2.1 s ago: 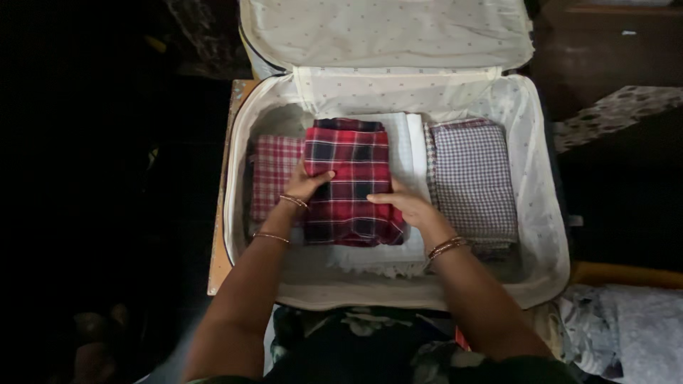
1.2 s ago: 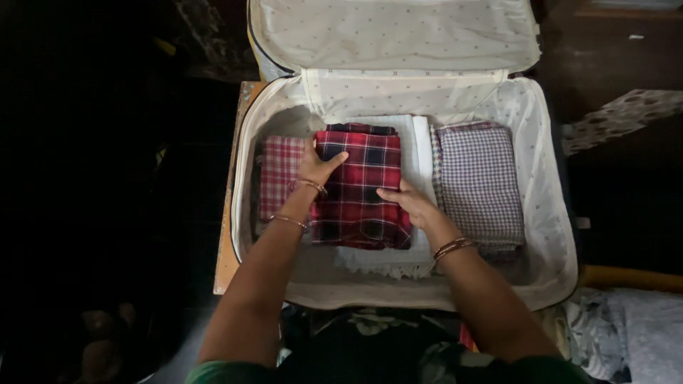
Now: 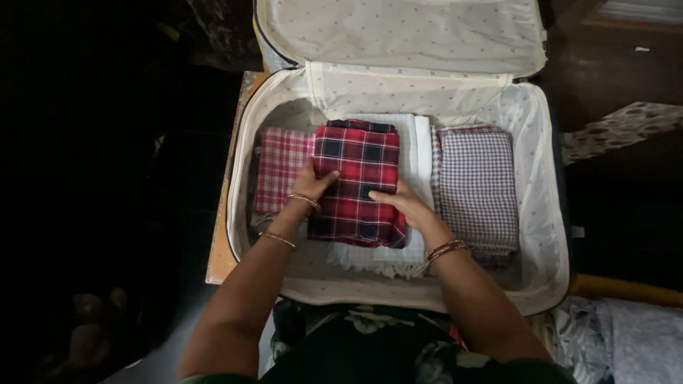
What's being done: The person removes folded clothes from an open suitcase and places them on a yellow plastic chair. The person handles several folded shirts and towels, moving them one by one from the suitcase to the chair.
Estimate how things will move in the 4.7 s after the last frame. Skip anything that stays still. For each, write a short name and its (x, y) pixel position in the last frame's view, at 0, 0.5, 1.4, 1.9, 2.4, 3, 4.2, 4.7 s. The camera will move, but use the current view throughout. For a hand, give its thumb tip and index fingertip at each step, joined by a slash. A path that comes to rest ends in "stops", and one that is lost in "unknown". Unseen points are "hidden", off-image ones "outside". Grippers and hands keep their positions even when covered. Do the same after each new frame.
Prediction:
red and black plaid shirt: (356, 183) (377, 172) (342, 177) (354, 178) (351, 180) (346, 179) (447, 202) (655, 324)
left hand: (337, 173)/(312, 155) (344, 163)/(319, 137) (324, 173)/(320, 167) (339, 187)/(324, 171) (335, 183)/(316, 168) (333, 186)/(307, 166) (428, 200)/(423, 166) (623, 305)/(647, 262)
right hand: (371, 195)/(375, 176) (388, 178)/(392, 151) (382, 172)/(387, 161) (372, 186)/(383, 160) (368, 208)/(392, 156) (332, 165)/(329, 137) (476, 214)/(499, 183) outside

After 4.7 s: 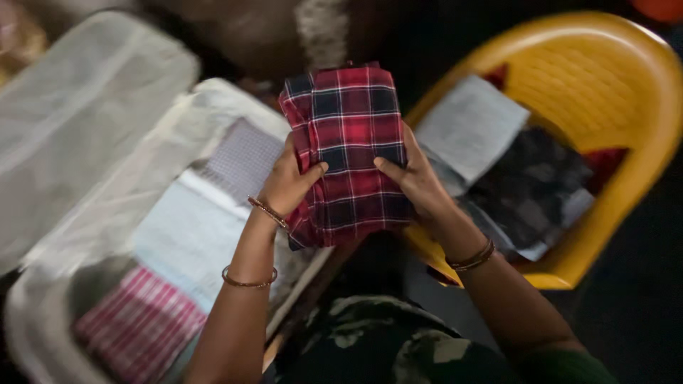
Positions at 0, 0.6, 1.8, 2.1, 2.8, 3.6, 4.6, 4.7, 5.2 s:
red and black plaid shirt: (347, 156) (596, 183) (608, 175) (595, 178) (411, 220) stops
pale blue checked towel: (194, 240) (194, 240) (194, 240) (194, 240) (194, 240) (194, 240) (213, 254) stops
left hand: (325, 165)/(310, 128) (532, 186)/(525, 144) (540, 193)/(551, 166) (536, 194)/(544, 166) (449, 159)/(451, 125) (227, 233)/(216, 219) (181, 286)/(180, 282) (179, 286)/(176, 284) (164, 294)/(161, 296)
right hand: (374, 161)/(388, 118) (589, 203)/(613, 183) (550, 181)/(568, 161) (542, 183)/(554, 166) (452, 152)/(446, 132) (231, 229)/(229, 225) (208, 261)/(215, 227) (203, 266)/(215, 229) (211, 261)/(204, 236)

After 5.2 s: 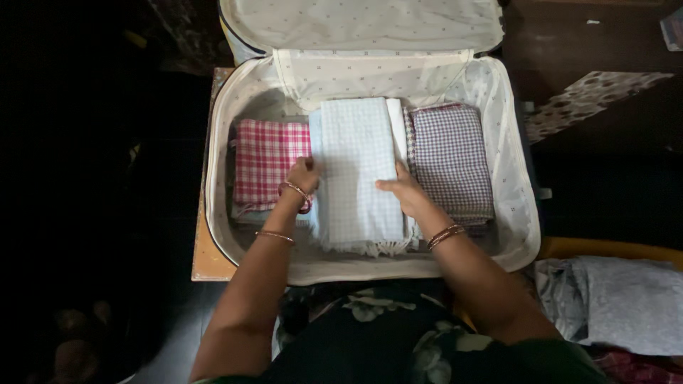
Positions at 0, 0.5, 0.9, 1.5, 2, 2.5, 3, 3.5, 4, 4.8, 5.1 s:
pale blue checked towel: (357, 173) (360, 178) (365, 180) (353, 178) (352, 178) (350, 175) (390, 171) (533, 212) outside outside outside
left hand: (318, 167)/(311, 164) (315, 172)/(314, 168) (317, 176)/(320, 170) (323, 166)/(318, 170) (331, 172)/(324, 170) (335, 165)/(328, 162) (355, 156)/(358, 148) (459, 172)/(496, 192) (586, 286)/(606, 318) outside outside
right hand: (375, 184)/(383, 163) (357, 182)/(335, 171) (333, 174)/(336, 175) (358, 167)/(359, 141) (365, 169)/(372, 153) (370, 177)/(389, 136) (417, 175)/(422, 139) (581, 233)/(632, 194) outside outside outside

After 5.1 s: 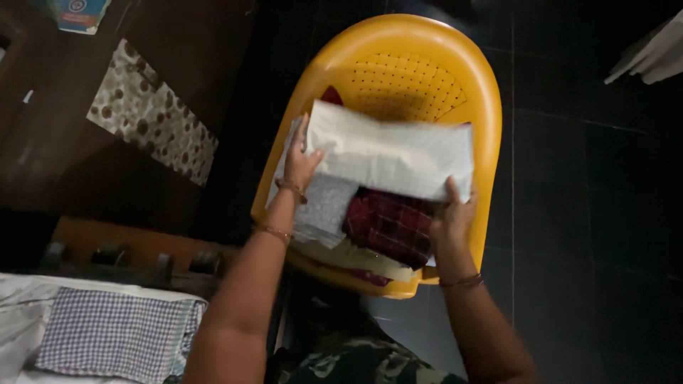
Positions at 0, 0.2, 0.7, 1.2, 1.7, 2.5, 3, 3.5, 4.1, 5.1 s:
pale blue checked towel: (388, 153) (378, 163) (380, 155) (374, 163) (351, 170) outside stops
left hand: (324, 149)/(305, 111) (318, 159)/(305, 125) (344, 151)/(342, 125) (353, 168)/(348, 141) (321, 181)/(304, 151) outside outside outside outside outside
right hand: (452, 179)/(469, 175) (437, 195)/(442, 193) (413, 178)/(430, 156) (358, 187)/(368, 159) (353, 189)/(357, 161) outside outside outside outside outside

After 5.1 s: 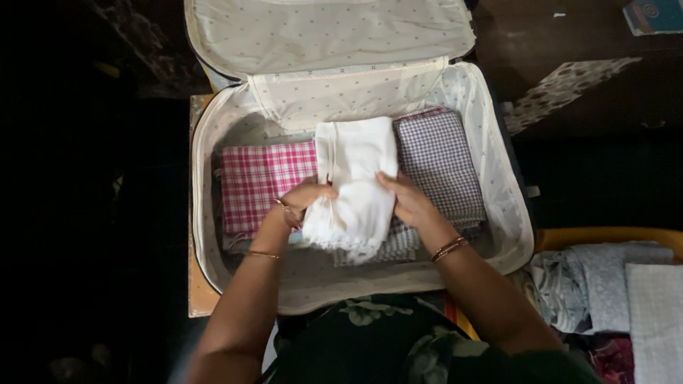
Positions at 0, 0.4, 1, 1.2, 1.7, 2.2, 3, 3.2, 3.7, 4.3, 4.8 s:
white fringed towel: (352, 187) (373, 167) (378, 167) (375, 172) (345, 166) (342, 172) (346, 177) (355, 167) (508, 170) outside outside
left hand: (339, 192)/(339, 184) (314, 170)/(341, 155) (340, 180)/(339, 177) (332, 187)/(333, 187) (301, 164)/(269, 161) (301, 174)/(288, 170) (305, 167)/(291, 169) (309, 158)/(295, 158) (464, 129)/(456, 112) outside outside
right hand: (379, 175)/(370, 171) (403, 163)/(404, 149) (423, 158)/(407, 154) (438, 152)/(422, 153) (410, 166)/(414, 154) (396, 177)/(397, 175) (397, 174)/(398, 167) (413, 170)/(412, 165) (580, 212)/(577, 198) outside outside

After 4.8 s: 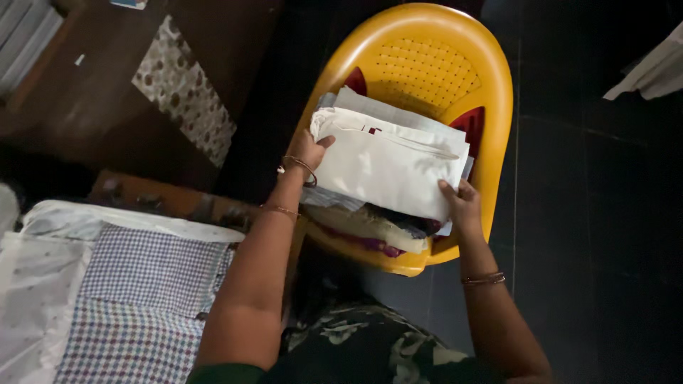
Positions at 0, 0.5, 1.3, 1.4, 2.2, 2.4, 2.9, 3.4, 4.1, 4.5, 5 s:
left hand: (333, 139)/(322, 130) (343, 143)/(332, 130) (340, 138)/(321, 122) (343, 129)/(329, 106) (382, 142)/(382, 119) (381, 142)/(382, 120) (378, 147)/(372, 127) (384, 137)/(387, 120) (389, 136)/(382, 115) stops
right hand: (441, 182)/(440, 180) (446, 184)/(445, 181) (447, 186)/(457, 180) (451, 175)/(478, 161) (414, 163)/(436, 141) (415, 168)/(436, 145) (440, 172)/(453, 162) (431, 160)/(447, 137) (426, 136)/(445, 120) (391, 130)/(405, 110) (419, 155)/(444, 134)

